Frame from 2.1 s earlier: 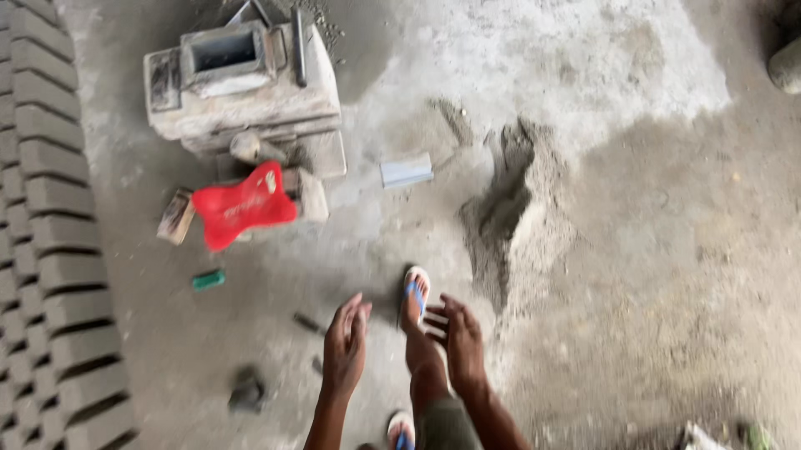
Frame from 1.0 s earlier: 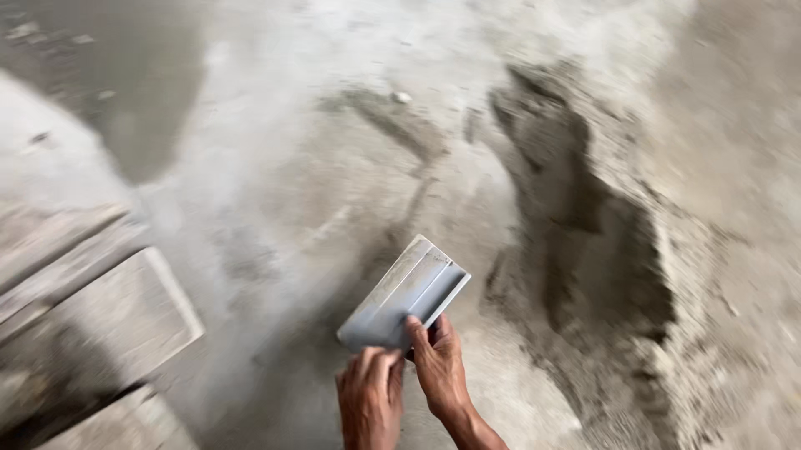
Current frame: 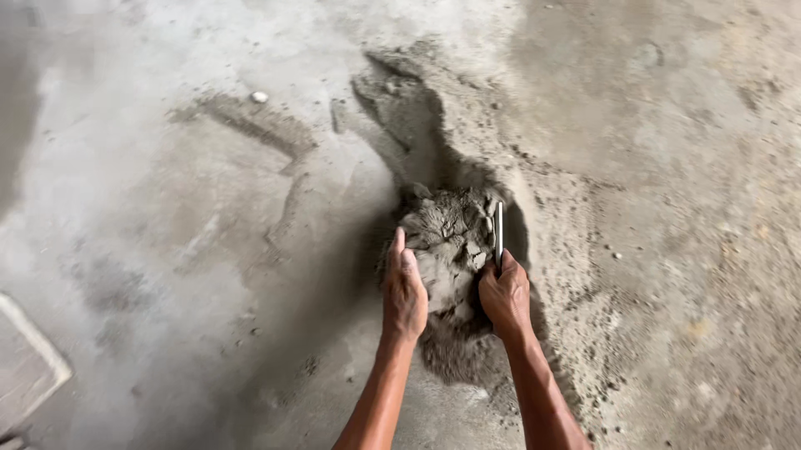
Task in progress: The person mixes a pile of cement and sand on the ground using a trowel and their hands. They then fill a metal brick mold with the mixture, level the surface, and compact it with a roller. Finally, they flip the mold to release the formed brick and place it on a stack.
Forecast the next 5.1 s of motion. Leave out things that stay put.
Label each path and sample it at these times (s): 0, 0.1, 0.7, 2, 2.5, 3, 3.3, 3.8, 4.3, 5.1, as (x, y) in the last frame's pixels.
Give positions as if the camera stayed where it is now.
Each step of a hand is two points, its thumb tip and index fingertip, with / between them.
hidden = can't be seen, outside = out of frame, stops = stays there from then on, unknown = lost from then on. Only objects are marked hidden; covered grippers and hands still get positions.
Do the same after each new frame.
flat metal scraper: (498, 238) (457, 240) (438, 277) hidden hidden (316, 204) (407, 249) outside (379, 271) (339, 307)
left hand: (405, 259)/(401, 234) (377, 264)/(370, 242) (332, 274)/(316, 242) (475, 294)/(463, 263) (395, 283)/(380, 255) (165, 265)/(163, 233) (303, 296)/(308, 259) (545, 368)/(545, 343) (320, 318)/(323, 283) (134, 399)/(151, 348)
right hand: (485, 270)/(494, 261) (445, 273)/(454, 260) (445, 289)/(451, 308) (536, 344)/(528, 337) (481, 342)/(485, 343) (309, 262)/(320, 261) (414, 284)/(418, 272) outside (356, 301)/(363, 309) (306, 323)/(312, 323)

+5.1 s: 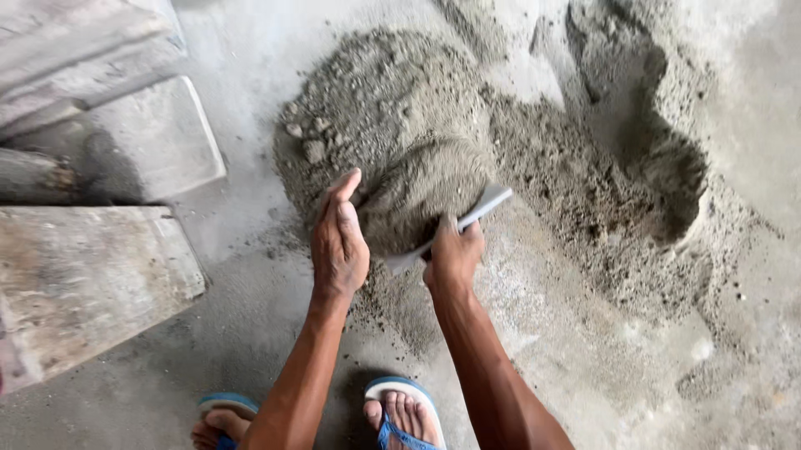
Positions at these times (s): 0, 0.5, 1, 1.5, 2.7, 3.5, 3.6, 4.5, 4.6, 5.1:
flat metal scraper: (457, 225) (479, 226) (453, 113) (313, 197) (479, 213) (692, 156) (781, 170) outside (782, 220) (746, 195)
left hand: (341, 209)/(360, 175) (366, 187)/(359, 157) (254, 130)/(270, 102) (168, 278)/(185, 238) (392, 150)/(421, 138) (656, 122)/(655, 108) (659, 117)/(657, 98) (748, 159)/(746, 143) (728, 154)/(730, 135) (541, 85)/(532, 59)
right hand: (444, 223)/(444, 225) (475, 211)/(474, 219) (447, 122)/(446, 131) (323, 249)/(322, 250) (491, 234)/(501, 236) (694, 190)/(686, 201) (796, 201)/(782, 212) outside (764, 240)/(749, 235) (547, 159)/(542, 167)

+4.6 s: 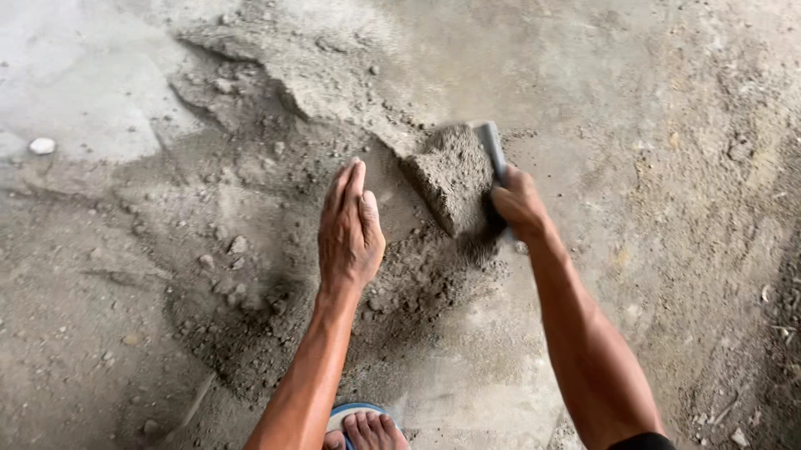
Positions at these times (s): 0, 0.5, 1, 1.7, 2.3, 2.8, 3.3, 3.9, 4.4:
flat metal scraper: (493, 162) (437, 186) (360, 218) (467, 269) (374, 341) (222, 384) (323, 284) (61, 254) (509, 172)
left hand: (369, 200)/(365, 168) (113, 292)/(84, 262) (196, 294)/(195, 248) (323, 297)/(320, 265) (30, 447)/(40, 378) outside outside outside (305, 125)/(300, 93)
right hand: (492, 192)/(483, 188) (251, 279)/(265, 275) (377, 225)/(379, 222) (473, 285)/(472, 284) (367, 351)/(386, 336) (198, 392)/(206, 377) (323, 283)/(331, 277) (77, 282)/(117, 279) (518, 164)/(522, 170)

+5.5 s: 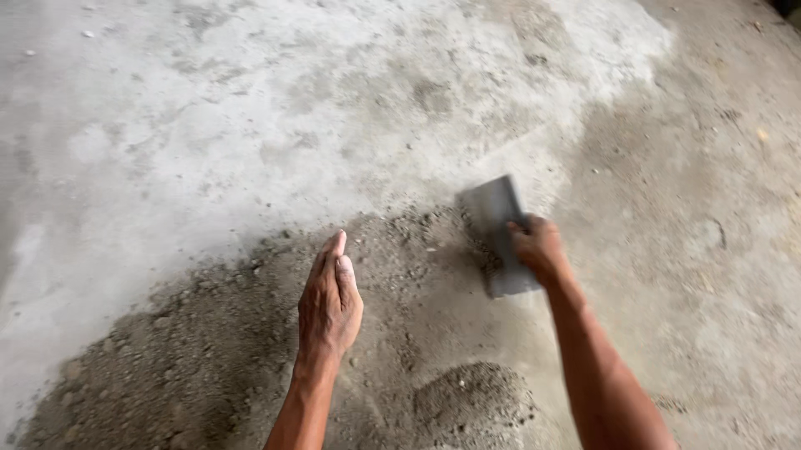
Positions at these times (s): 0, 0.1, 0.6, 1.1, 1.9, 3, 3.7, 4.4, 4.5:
flat metal scraper: (501, 235) (467, 222) (400, 214) (561, 291) (478, 292) (252, 303) (394, 359) outside outside
left hand: (344, 264)/(345, 238) (351, 262)/(354, 236) (353, 255)/(357, 235) (331, 260)/(331, 232) (360, 318)/(365, 280) outside/(11, 411) (100, 437)/(93, 374) outside outside
right hand: (511, 232)/(510, 235) (472, 225)/(475, 227) (422, 259)/(415, 253) (574, 290)/(581, 300) (491, 297)/(494, 303) (268, 332)/(263, 335) (409, 347)/(429, 367) outside outside

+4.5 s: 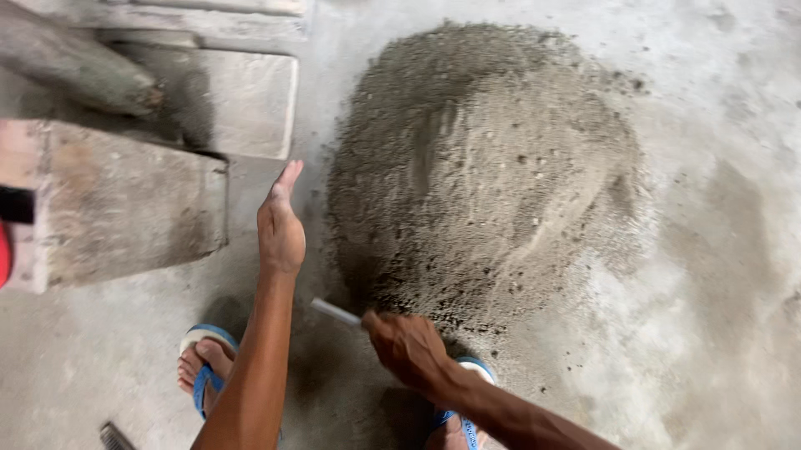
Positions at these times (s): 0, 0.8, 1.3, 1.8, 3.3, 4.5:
flat metal scraper: (340, 314) (429, 227) (485, 156) (504, 179) stops
left hand: (275, 192)/(294, 164) (312, 172)/(333, 141) (351, 104)/(379, 78) unknown
right hand: (375, 336)/(378, 340) (456, 229)/(468, 248) (482, 162)/(515, 142) unknown

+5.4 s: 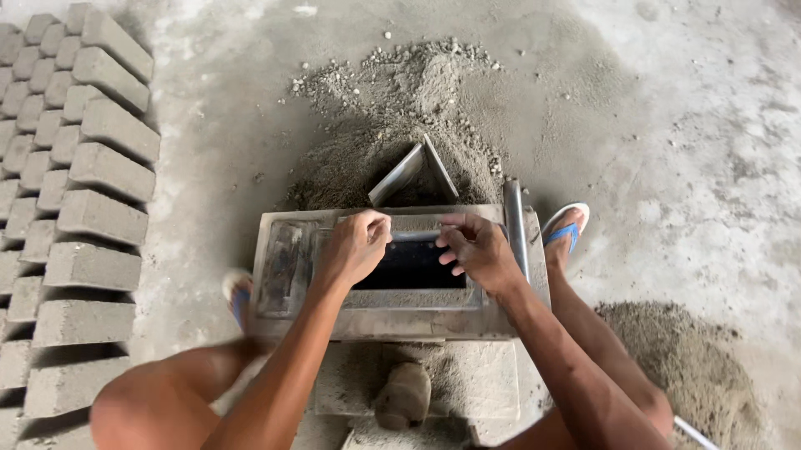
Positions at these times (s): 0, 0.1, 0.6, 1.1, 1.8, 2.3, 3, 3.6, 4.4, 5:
pale metal scraper plate: (397, 175) (397, 175) (408, 161) (451, 111) (376, 134) (360, 186) (361, 145) (359, 157) (406, 234) (331, 170)
gray metal scraper plate: (439, 169) (439, 169) (433, 154) (540, 164) (431, 141) (455, 174) (453, 148) (476, 144) (426, 318) (432, 192)
left hand: (384, 230)/(393, 227) (385, 221)/(392, 219) (399, 168)/(390, 163) (438, 107)/(436, 108) (364, 141)/(361, 144) (353, 184)/(350, 200) (358, 157)/(360, 169) (353, 185)/(354, 188) (368, 233)/(380, 229) (319, 162)/(316, 165)
right hand: (446, 237)/(442, 229) (452, 224)/(447, 217) (428, 163)/(439, 157) (549, 147)/(551, 150) (436, 142)/(436, 142) (451, 167)/(454, 187) (448, 156)/(441, 174) (466, 150)/(461, 179) (448, 287)/(447, 284) (428, 174)/(434, 176)

